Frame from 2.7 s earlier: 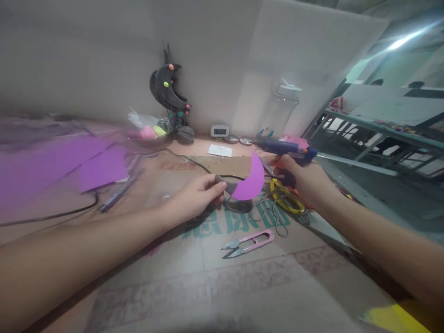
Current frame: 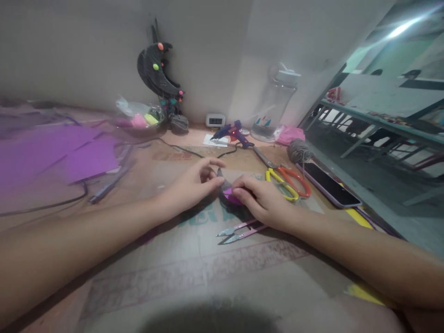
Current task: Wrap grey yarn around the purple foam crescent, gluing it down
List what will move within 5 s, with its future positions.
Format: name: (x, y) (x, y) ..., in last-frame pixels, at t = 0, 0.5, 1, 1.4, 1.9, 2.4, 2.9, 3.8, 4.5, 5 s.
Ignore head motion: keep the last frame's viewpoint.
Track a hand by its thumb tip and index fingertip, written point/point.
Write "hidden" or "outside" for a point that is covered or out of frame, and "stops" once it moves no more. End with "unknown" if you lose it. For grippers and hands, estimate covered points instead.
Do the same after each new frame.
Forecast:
purple foam crescent with grey yarn wrapping: (230, 194) (239, 198) (240, 198) (242, 196) (242, 191) (233, 191) (236, 196) (239, 196) (245, 193) (240, 178)
grey yarn strand: hidden (236, 186) (236, 189) (242, 187) (247, 182) (238, 184) (241, 185) (243, 178) (245, 175) (266, 197)
left hand: (225, 180)/(226, 173) (233, 196)/(235, 188) (233, 194)/(236, 192) (232, 192)/(234, 190) (230, 192)/(234, 187) (227, 178)/(227, 177) (225, 183)/(229, 181) (225, 179)/(227, 177) (223, 174)/(226, 169) (218, 167)/(217, 162)
right hand: (235, 192)/(234, 197) (241, 176)/(243, 186) (240, 182)/(241, 190) (246, 186)/(245, 186) (247, 180)/(247, 182) (243, 185)/(240, 188) (243, 181)/(242, 184) (247, 172)/(247, 177) (247, 169)/(249, 175) (256, 167)/(254, 182)

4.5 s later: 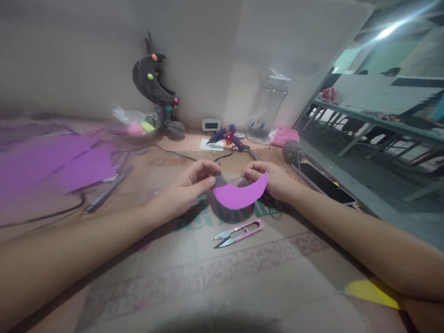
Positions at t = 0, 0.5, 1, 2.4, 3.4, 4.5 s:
purple foam crescent with grey yarn wrapping: (239, 196) (234, 181) (239, 194) (231, 209) (232, 219) (235, 223)
pink thread snips: (240, 234) (240, 234) (240, 234) (245, 200) (247, 209) (237, 213)
grey yarn strand: (239, 178) (260, 199) hidden hidden hidden hidden
left hand: (217, 178)/(220, 173) (212, 171)/(211, 167) (221, 183)/(222, 171) (224, 185)/(217, 198) (227, 190)/(217, 205) (227, 194)/(220, 208)
right hand: (241, 172)/(244, 178) (249, 170)/(249, 185) (248, 185)/(252, 198) (249, 211)/(233, 196) (243, 218)/(235, 203) (244, 213)/(232, 207)

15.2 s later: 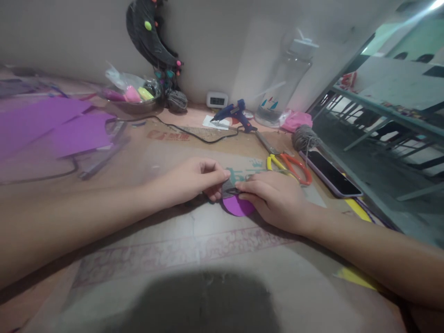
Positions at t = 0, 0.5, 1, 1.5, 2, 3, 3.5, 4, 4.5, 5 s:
purple foam crescent with grey yarn wrapping: (237, 203) (237, 203) (236, 202) (239, 202) (238, 203) (238, 201) (237, 191) (243, 193) stops
pink thread snips: (239, 192) (243, 192) (238, 192) (249, 190) (246, 191) (249, 190) (262, 192) (270, 188) stops
left hand: (233, 174)/(224, 187) (232, 173)/(225, 186) (231, 173)/(223, 187) (233, 172)/(225, 186) (233, 172)/(227, 187) (233, 171)/(225, 184) (232, 167)/(224, 182) (236, 181)/(225, 195) stops
right hand: (243, 193)/(238, 191) (243, 196)/(237, 188) (243, 193)/(237, 190) (247, 195)/(240, 188) (242, 197)/(237, 185) (249, 197)/(242, 185) (251, 191)/(251, 194) (252, 187)/(257, 196) stops

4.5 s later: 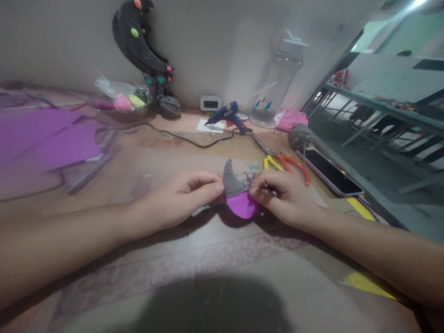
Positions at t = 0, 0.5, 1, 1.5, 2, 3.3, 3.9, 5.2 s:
purple foam crescent with grey yarn wrapping: (240, 200) (241, 200) (236, 202) (236, 207) (237, 207) (238, 209) stops
pink thread snips: (267, 190) (267, 190) (264, 190) (249, 198) (247, 196) (245, 198) stops
left hand: (226, 187)/(222, 204) (227, 187)/(219, 203) (226, 181)/(213, 198) (226, 184)/(212, 199) (225, 183)/(212, 200) (225, 185)/(213, 204) stops
right hand: (248, 192)/(255, 201) (248, 192)/(255, 201) (245, 194)/(247, 189) (246, 210)/(237, 192) (247, 198)/(238, 192) (245, 202)/(239, 194) stops

